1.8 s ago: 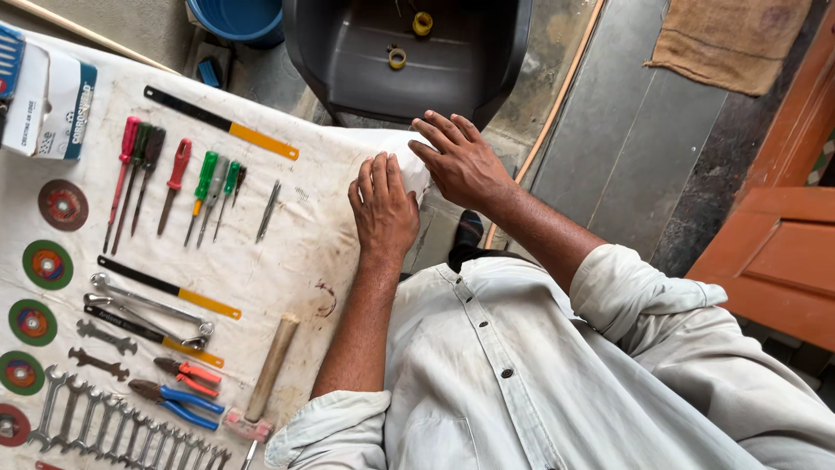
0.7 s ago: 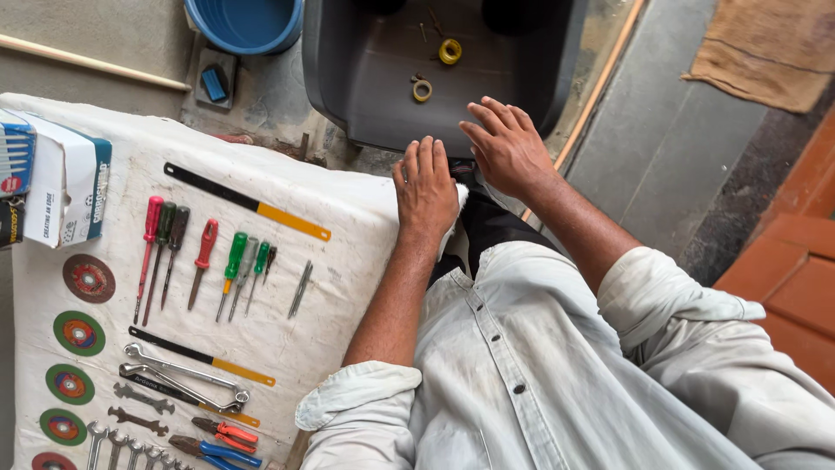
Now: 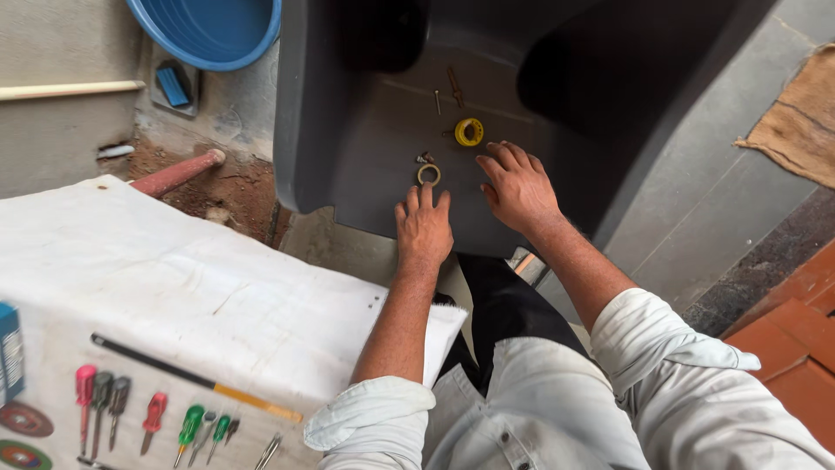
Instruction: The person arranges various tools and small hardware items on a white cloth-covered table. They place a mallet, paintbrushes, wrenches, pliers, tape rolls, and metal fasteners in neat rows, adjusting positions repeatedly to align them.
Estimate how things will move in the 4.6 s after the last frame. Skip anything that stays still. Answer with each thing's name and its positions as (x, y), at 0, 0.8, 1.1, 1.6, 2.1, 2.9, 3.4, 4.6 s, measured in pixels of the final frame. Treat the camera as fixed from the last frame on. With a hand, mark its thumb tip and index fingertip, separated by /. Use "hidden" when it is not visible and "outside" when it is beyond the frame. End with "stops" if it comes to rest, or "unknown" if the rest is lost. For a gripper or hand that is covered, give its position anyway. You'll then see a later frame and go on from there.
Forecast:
yellow tape spool: (468, 132) (463, 151) (470, 203) outside outside outside outside outside
thin pale tape roll: (428, 175) (434, 198) (440, 218) (393, 355) outside outside outside outside
left hand: (438, 225)/(441, 195) (440, 217)/(443, 211) (449, 234)/(452, 231) (407, 380)/(409, 369) outside outside outside outside
right hand: (486, 189)/(484, 159) (479, 186)/(475, 146) (485, 216)/(478, 174) (440, 364)/(421, 325) outside outside outside outside

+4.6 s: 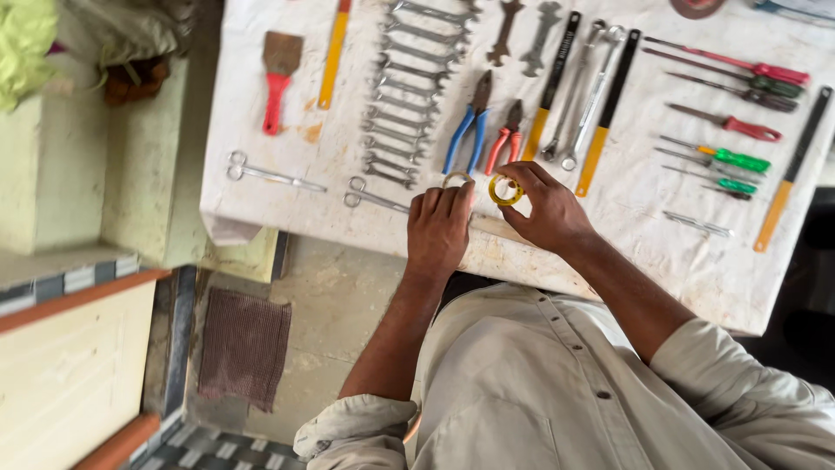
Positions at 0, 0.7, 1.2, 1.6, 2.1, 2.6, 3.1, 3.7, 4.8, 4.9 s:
yellow tape spool: (506, 188) (544, 161) (578, 200) (612, 215) (672, 179) (753, 75) (773, 34) (796, 36) outside outside
thin pale tape roll: (457, 184) (507, 155) (536, 193) (573, 202) (640, 168) (699, 71) (731, 17) (744, 26) outside outside
left hand: (469, 201)/(471, 181) (506, 178)/(513, 159) (535, 214)/(542, 199) (568, 224)/(574, 213) (627, 194)/(638, 182) (680, 103)/(691, 91) (708, 52)/(721, 40) (718, 56)/(734, 42) (831, 3)/outside (826, 4)/outside
right hand: (504, 210)/(500, 169) (538, 183)/(539, 142) (575, 222)/(570, 186) (607, 235)/(601, 199) (660, 199)/(663, 160) (735, 100)/(757, 57) (744, 57)/(775, 34) (759, 56)/(791, 40) outside outside

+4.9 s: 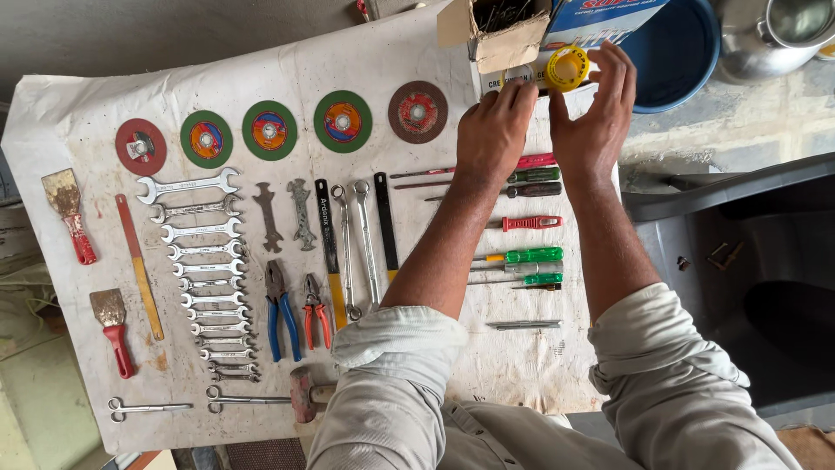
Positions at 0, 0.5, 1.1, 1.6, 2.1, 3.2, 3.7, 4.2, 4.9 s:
bunch of small metal screws: (682, 264) (682, 264) (682, 264) (682, 264) (682, 264) hidden hidden hidden (702, 267)
bunch of long screws and bolts: (724, 256) (724, 256) (724, 256) (724, 256) (724, 256) (724, 256) (724, 256) (706, 247) (719, 245)
left hand: (524, 103)/(526, 89) (484, 191)/(491, 169) (386, 340)/(368, 322) (371, 450)/(344, 443) (409, 464)/(385, 456) (736, 330)/(753, 309) (699, 296)/(712, 264) (669, 282)/(672, 271) (700, 270)/(695, 264)
right hand: (555, 94)/(590, 59) (512, 183)/(511, 162) (401, 325)/(388, 310) (389, 434)/(378, 423) (436, 448)/(424, 437) (772, 312)/(773, 298) (721, 279)/(746, 252) (704, 269)/(705, 258) (716, 250)/(721, 253)

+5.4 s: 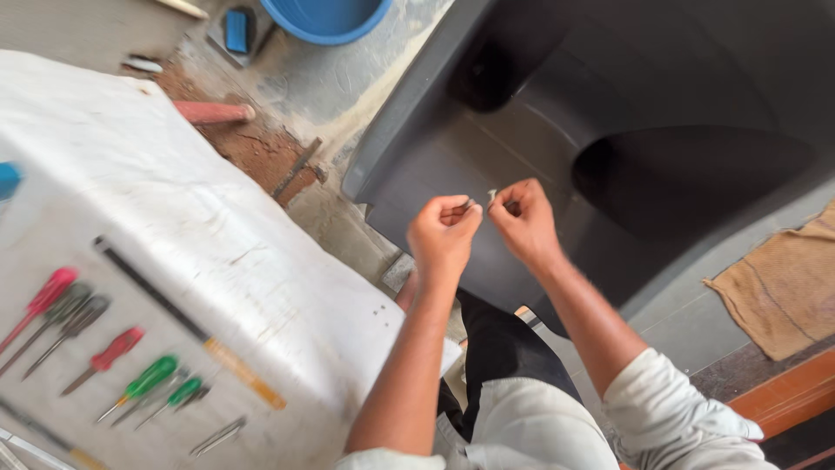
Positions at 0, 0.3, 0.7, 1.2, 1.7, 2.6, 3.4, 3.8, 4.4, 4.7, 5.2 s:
wooden-handled mallet with red head: outside outside outside outside outside outside outside outside (191, 443) (223, 412) (255, 376)
bunch of small metal screws: (468, 204) (393, 289) (243, 436) outside (239, 469) (251, 438) hidden hidden hidden hidden hidden
bunch of long screws and bolts: (493, 198) (421, 276) (257, 436) outside hidden hidden hidden hidden hidden hidden hidden
left hand: (478, 204)/(467, 198) (398, 321)/(388, 306) outside/(228, 463) outside outside (214, 454)/(227, 440) (180, 461)/(192, 452) outside outside (195, 458)/(192, 458) (206, 442)/(211, 441)
right hand: (491, 205)/(501, 203) (418, 297)/(429, 294) (252, 467)/(266, 455) outside outside (237, 425)/(227, 415) outside/(170, 452) outside/(177, 462) (209, 454)/(199, 442) (235, 429)/(221, 413) (264, 395)/(245, 375)

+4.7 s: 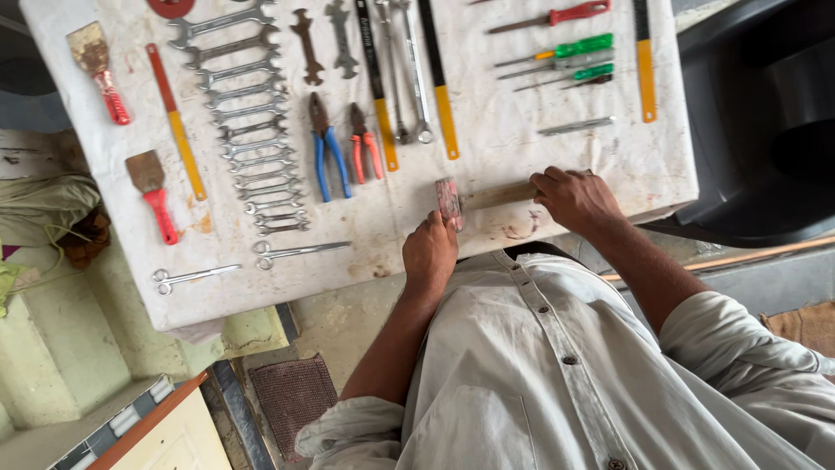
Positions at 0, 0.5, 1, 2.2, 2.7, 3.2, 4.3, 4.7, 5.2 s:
wooden-handled mallet with red head: (498, 196) (534, 184) (541, 182) (570, 173) (577, 175) (611, 170) stops
long steel scissors: (295, 251) (295, 251) (295, 251) (295, 251) (295, 251) (295, 251) (340, 241) (409, 232) (437, 225)
short steel scissors: (190, 275) (190, 275) (190, 275) (190, 275) (190, 275) (190, 275) (255, 266) (304, 256) (292, 253)
left hand: (452, 221)/(439, 224) (475, 211)/(468, 217) (411, 242)/(411, 243) (531, 191)/(514, 195) (509, 205)/(499, 201) (362, 256)/(363, 249) (285, 266)/(283, 257) (332, 256)/(331, 247) (313, 256)/(315, 243)
right hand: (534, 202)/(535, 181) (564, 191)/(561, 166) (486, 216)/(483, 208) (601, 179)/(601, 155) (599, 181)/(591, 160) (423, 231)/(422, 222) (374, 240)/(375, 233) (442, 231)/(443, 226) (469, 229)/(470, 219)

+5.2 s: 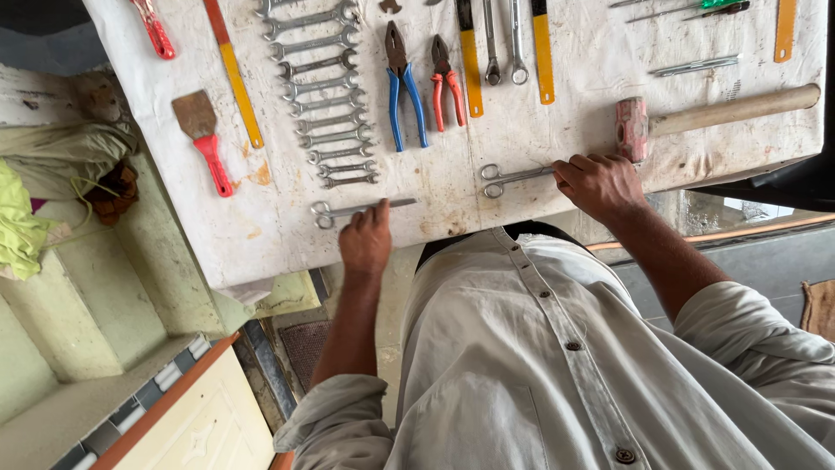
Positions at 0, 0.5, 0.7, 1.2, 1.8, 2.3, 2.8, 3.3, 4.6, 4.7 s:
bunch of small metal screws: hidden hidden hidden hidden hidden (402, 244) (300, 252) (312, 241) (284, 269) (283, 263)
rusty bolt: hidden hidden hidden hidden (469, 229) (426, 227) (341, 237) (342, 230) (265, 212) (264, 211)
left hand: (379, 212)/(381, 198) (379, 210)/(379, 195) (382, 209)/(382, 196) (406, 211)/(403, 208) (443, 236)/(453, 229) (406, 244)/(409, 238) (306, 250)/(309, 251) (316, 242)/(322, 254) (283, 273)/(289, 272) (280, 268)/(286, 266)
right hand: (558, 179)/(561, 169) (559, 174)/(556, 167) (559, 172)/(557, 166) (515, 204)/(517, 199) (478, 242)/(460, 229) (422, 238)/(425, 236) (340, 248)/(352, 242) (345, 245)/(349, 240) (296, 224)/(279, 202) (293, 226)/(281, 204)

